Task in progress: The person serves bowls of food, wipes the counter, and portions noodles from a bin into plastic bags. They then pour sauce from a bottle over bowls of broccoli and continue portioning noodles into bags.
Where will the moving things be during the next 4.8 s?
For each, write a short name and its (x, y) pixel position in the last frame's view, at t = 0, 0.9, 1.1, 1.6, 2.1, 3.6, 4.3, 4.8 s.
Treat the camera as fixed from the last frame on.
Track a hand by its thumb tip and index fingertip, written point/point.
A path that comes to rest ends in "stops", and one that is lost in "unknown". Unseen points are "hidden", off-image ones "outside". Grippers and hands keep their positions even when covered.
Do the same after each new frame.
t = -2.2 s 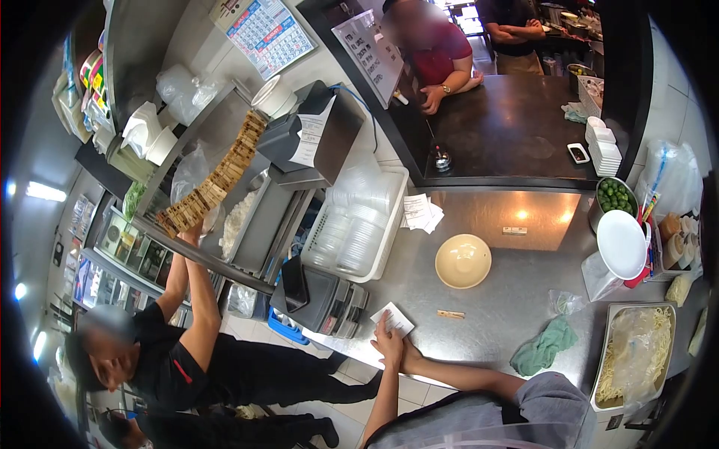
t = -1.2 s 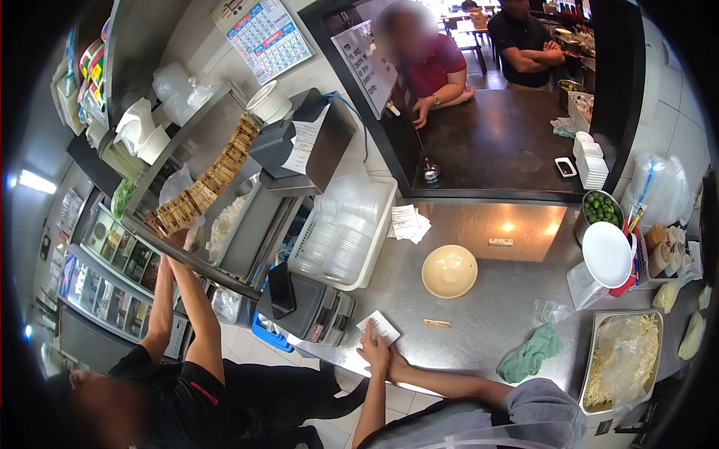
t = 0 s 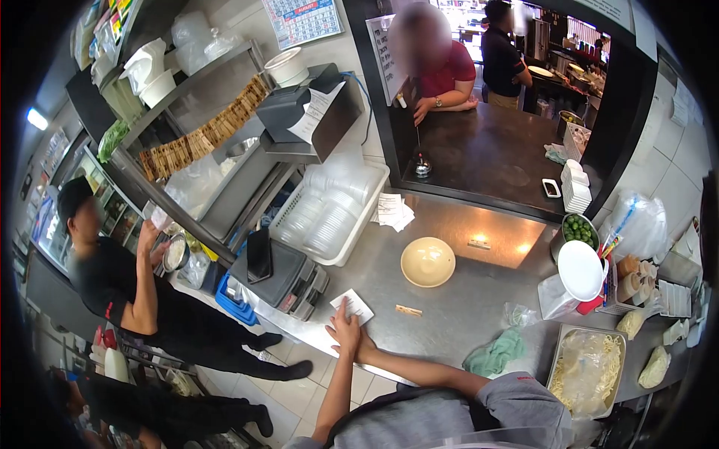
white paper order slip: (353, 306) (351, 325) (356, 325) (364, 330) (363, 331) (353, 296) (358, 288) (389, 205)
left hand: (355, 318)/(345, 300) (347, 340)/(347, 314) (354, 339)/(353, 319) (356, 340)/(362, 326) (358, 343)/(366, 331) (357, 309)/(342, 286) (358, 301)/(359, 285) (383, 206)/(383, 198)
right hand: (332, 344)/(331, 326) (335, 346)/(330, 326) (335, 346)/(330, 326) (332, 347)/(327, 326) (332, 347)/(326, 327) (336, 346)/(330, 325) (350, 361)/(341, 340) (349, 360)/(343, 342)

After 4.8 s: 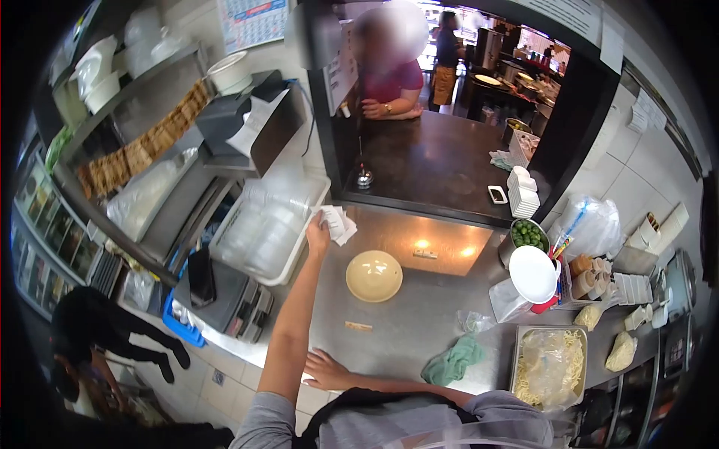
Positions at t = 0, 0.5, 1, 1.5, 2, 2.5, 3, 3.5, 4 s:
white paper order slip: (331, 219) (346, 211) (352, 197) (355, 209) (345, 213) (342, 218) stops
left hand: (325, 221)/(324, 212) (338, 206)/(340, 199) (347, 193)/(350, 187) (347, 203)/(349, 199) (353, 225)/(333, 207) (341, 355)/(328, 325) (488, 444)/(502, 430) (562, 354)/(557, 337) (553, 390)/(546, 386)
right hand: (305, 382)/(296, 364) (303, 378)/(294, 359) (305, 376)/(296, 359) (306, 378)/(294, 358) (306, 384)/(295, 362) (418, 397)/(422, 379) (558, 398)/(557, 393) (559, 384)/(555, 372) (572, 365)/(562, 354)

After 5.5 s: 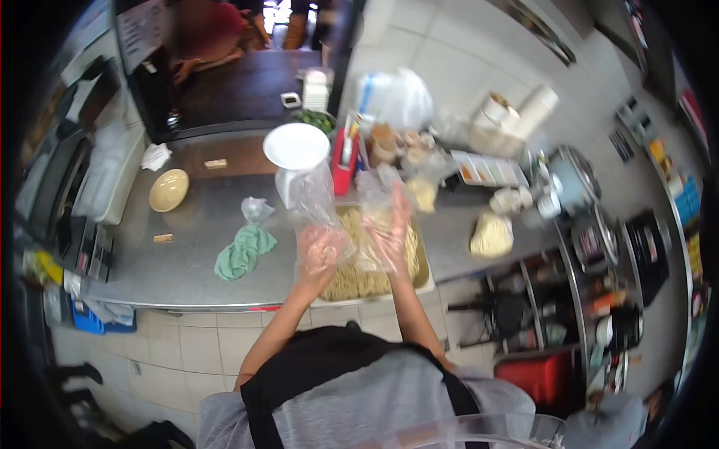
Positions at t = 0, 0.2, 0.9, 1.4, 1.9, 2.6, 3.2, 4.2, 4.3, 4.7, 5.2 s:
loose yellow noodles: (365, 258) (365, 258) (365, 258) (365, 258) (365, 258) (364, 247) (350, 250) (360, 243) (357, 239) (358, 247) (352, 247)
left hand: (344, 250)/(344, 235) (368, 246)/(365, 237) (398, 268)/(400, 261) (324, 221)/(323, 190) (336, 263)/(347, 230) (361, 238)/(364, 217) (350, 261)/(339, 228) (352, 239)/(337, 229) (343, 238)/(332, 230) (341, 244)/(331, 231) (345, 251)/(340, 240)
right hand: (376, 219)/(400, 188) (378, 219)/(400, 192) (426, 190)/(429, 164) (328, 249)/(333, 216) (387, 264)/(381, 237) (373, 250)/(372, 214) (357, 268)/(351, 224) (366, 233)/(361, 221) (358, 248)/(352, 232) (376, 241)/(366, 227) (356, 262)/(350, 233)

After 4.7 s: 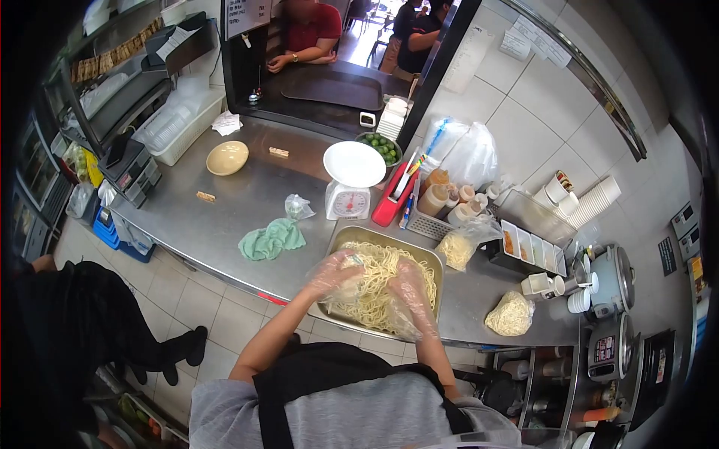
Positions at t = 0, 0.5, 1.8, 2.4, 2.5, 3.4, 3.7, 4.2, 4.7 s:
loose yellow noodles: (376, 278) (371, 276) (388, 272) (377, 279) (378, 278) (376, 269) (375, 277) (389, 279) (396, 275)
left hand: (360, 269)/(357, 254) (362, 277)/(362, 266) (371, 279)/(370, 248) (358, 284)/(366, 259) (361, 283)/(367, 254) (369, 284)/(374, 262) (351, 265)/(362, 245) (384, 277)/(393, 259) (384, 262)/(389, 243)
right hand: (394, 279)/(390, 262) (367, 291)/(373, 262) (411, 274)/(407, 254) (382, 297)/(390, 274) (392, 290)/(396, 270) (385, 282)/(394, 258) (401, 285)/(409, 260) (395, 289)/(407, 270) (421, 282)/(432, 255)

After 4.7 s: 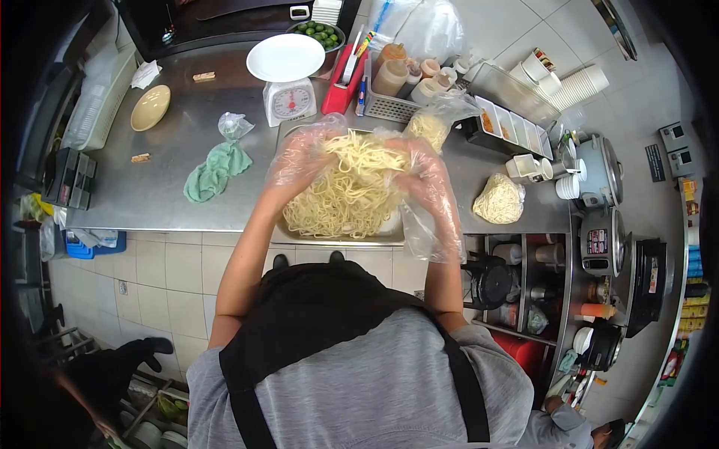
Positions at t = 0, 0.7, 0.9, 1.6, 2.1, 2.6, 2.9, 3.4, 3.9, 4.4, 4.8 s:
loose yellow noodles: (356, 174) (359, 172) (354, 176) (341, 182) stops
squeeze bottle of brown sauce: (425, 91) (425, 91) (425, 91) (425, 91) (425, 91) (425, 91) (425, 91) (425, 91) (427, 91) (445, 68) (406, 72)
left hand: (338, 161)/(339, 135) (340, 164)/(337, 140) (339, 158)/(349, 131) (332, 174)/(326, 143) (333, 168)/(329, 149) (360, 165)/(351, 142) (354, 170)/(346, 140) (295, 228)/(289, 208) (225, 288)/(227, 280) (83, 325)/(67, 293) unknown
right hand: (391, 176)/(397, 141) (399, 155)/(404, 135) (403, 147)/(404, 131) (362, 177)/(368, 150) (339, 195)/(345, 158) (431, 235)/(416, 222) (455, 88)/(454, 77) (463, 98)/(475, 85) (416, 99)/(445, 91) (441, 63)/(473, 61) (402, 55)/(455, 46)

